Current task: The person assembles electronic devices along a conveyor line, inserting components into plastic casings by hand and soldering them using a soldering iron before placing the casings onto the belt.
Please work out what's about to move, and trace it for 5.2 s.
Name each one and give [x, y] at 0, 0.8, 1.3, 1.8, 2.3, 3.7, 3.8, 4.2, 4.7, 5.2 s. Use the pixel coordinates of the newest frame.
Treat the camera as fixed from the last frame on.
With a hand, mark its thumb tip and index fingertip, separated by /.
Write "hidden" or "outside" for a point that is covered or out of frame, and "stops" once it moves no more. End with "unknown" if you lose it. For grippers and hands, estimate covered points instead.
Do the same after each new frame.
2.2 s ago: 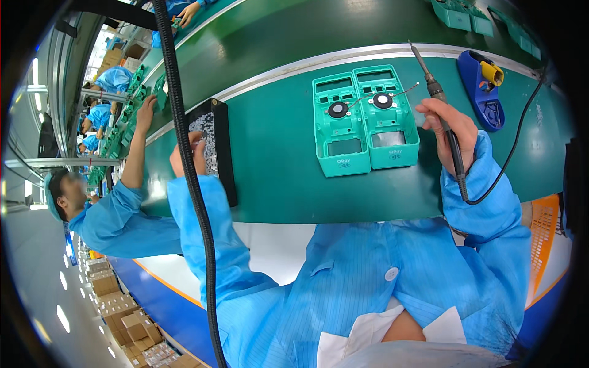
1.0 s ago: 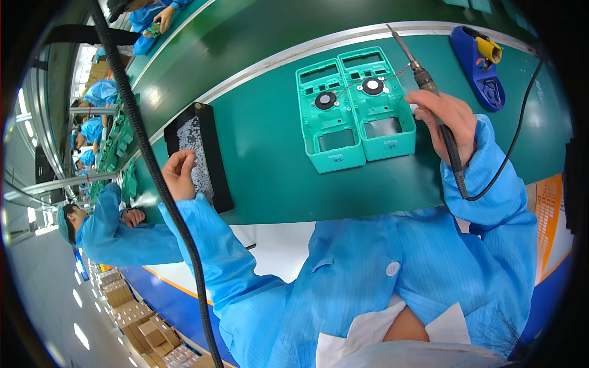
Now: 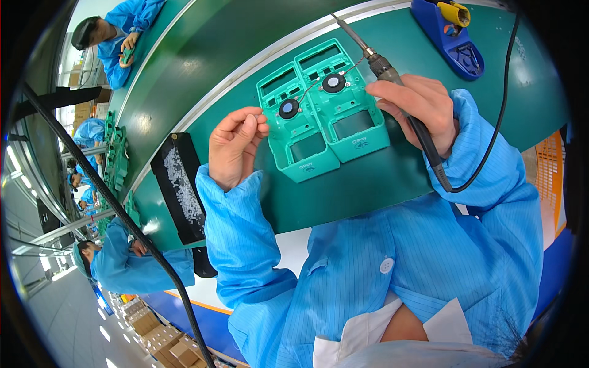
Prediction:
soldering iron: [394, 85] [394, 87] [395, 89] [395, 92] [396, 92] [399, 99] [398, 100] [395, 98] [395, 100] [408, 96]
left hand: [249, 123]/[255, 108] [253, 105]/[255, 98] [254, 106]/[256, 100] [256, 106]/[258, 101] [253, 105]/[255, 100] [252, 107]/[249, 102] [251, 107]/[249, 103] [254, 107]/[248, 104] [254, 108]/[249, 105] [245, 109]/[244, 106]
right hand: [381, 105]/[371, 86] [380, 110]/[372, 89] [381, 116]/[374, 91] [384, 121]/[373, 93] [379, 110]/[375, 93] [392, 124]/[379, 103] [391, 125]/[378, 104] [382, 121]/[374, 100] [389, 126]/[377, 108] [393, 115]/[385, 99]

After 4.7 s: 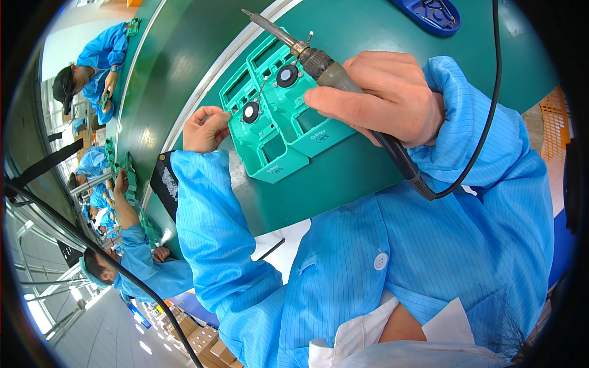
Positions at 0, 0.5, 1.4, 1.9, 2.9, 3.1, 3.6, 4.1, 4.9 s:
soldering iron: [341, 83] [357, 74] [325, 85] [321, 86] [363, 19] [360, 17] [363, 26] [363, 30] [368, 28]
left hand: [225, 115]/[220, 113] [216, 119]/[215, 116] [175, 135]/[173, 132] [162, 147]/[163, 144] [262, 84]/[274, 65] [262, 81]/[276, 66] [227, 75]/[232, 64] [244, 79]/[246, 72] [247, 78]/[250, 71]
right hand: [343, 113]/[314, 100] [350, 98]/[326, 86] [325, 109]/[303, 85] [318, 104]/[294, 81] [337, 36]/[329, 16] [337, 35]/[326, 18] [336, 45]/[324, 27] [336, 57]/[322, 34] [340, 42]/[322, 25]

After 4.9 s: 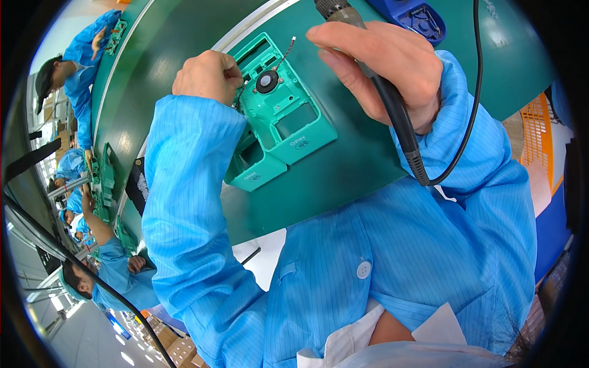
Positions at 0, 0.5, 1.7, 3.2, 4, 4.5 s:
left hand: [228, 83]/[231, 76] [227, 83]/[230, 78] [223, 88]/[225, 81] [217, 91]/[219, 84] stops
right hand: [328, 51]/[313, 33] [333, 65]/[322, 36] [334, 68]/[324, 32] [335, 56]/[320, 19] [340, 57]/[334, 24] [337, 54]/[329, 22]

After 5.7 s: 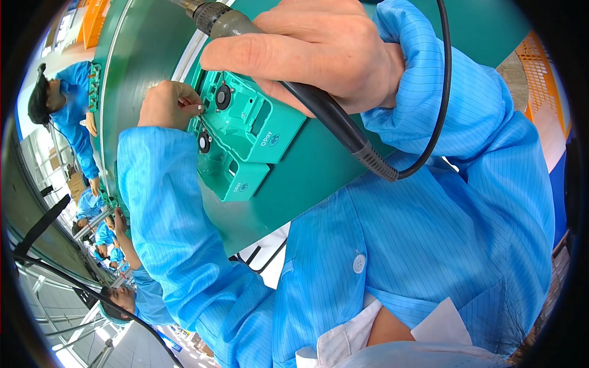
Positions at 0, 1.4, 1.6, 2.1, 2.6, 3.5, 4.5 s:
soldering iron: [254, 44] [280, 13] outside [278, 3] outside [287, 10] [285, 21]
green plastic casing with speaker: [218, 158] [171, 151] [142, 96] [138, 47] [134, 48] [115, 64] [115, 64]
green plastic casing with speaker: [242, 112] [203, 109] [174, 58] [157, 18] [136, 16] stops
left hand: [193, 111]/[195, 103] [248, 144]/[235, 128] [202, 95]/[192, 77] [172, 60]/[160, 39] [196, 24]/[174, 7] [224, 69]/[210, 63] [223, 93]/[224, 110]
right hand: [251, 60]/[208, 47] [273, 37]/[231, 28] [282, 2]/outside [280, 33]/[243, 11] [279, 11]/outside [286, 22]/[257, 11] [278, 36]/[260, 27]

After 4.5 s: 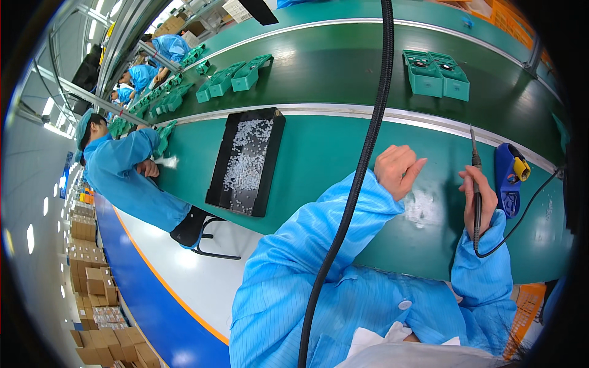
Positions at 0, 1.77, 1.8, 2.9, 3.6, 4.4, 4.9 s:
soldering iron: [477, 179] [472, 185] [471, 184] [463, 177] [501, 186] [466, 207] [463, 205]
green plastic casing with speaker: [208, 87] [215, 83] [213, 84] hidden [381, 160] [383, 174] [384, 174]
green plastic casing with speaker: [224, 81] [232, 78] [230, 80] [268, 75] [420, 169] [426, 180] [426, 180]
left hand: [421, 162]/[409, 167] [226, 98]/[221, 83] [224, 99]/[221, 83] [257, 86]/[253, 82] [390, 211]/[388, 194] [406, 232]/[416, 215] unknown
right hand: [467, 179]/[468, 166] [463, 192]/[462, 180] [464, 192]/[462, 179] [453, 180]/[457, 166] [488, 186]/[497, 162] [444, 197]/[449, 193] [442, 196]/[446, 192]

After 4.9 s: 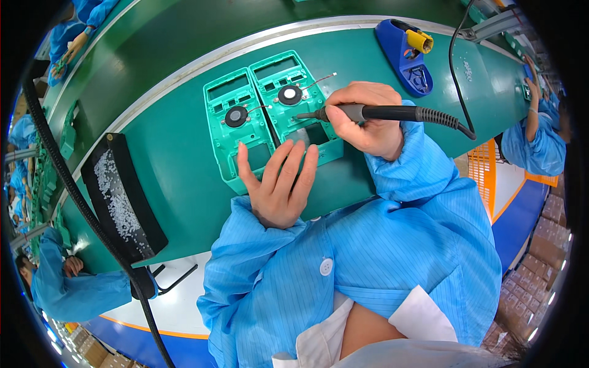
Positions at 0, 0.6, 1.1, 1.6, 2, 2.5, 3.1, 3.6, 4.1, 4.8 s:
soldering iron: [361, 112] [361, 113] [371, 114] [364, 129] [363, 128] [360, 128] [359, 129] [380, 114] [320, 122] [291, 127]
right hand: [327, 115]/[331, 107] [331, 111]/[332, 107] [338, 113]/[341, 107] [332, 123]/[333, 116] [331, 123]/[332, 116] [328, 123]/[332, 119] [325, 124]/[332, 121] [343, 112]/[346, 105] [288, 134]/[286, 122] [266, 145]/[265, 125]

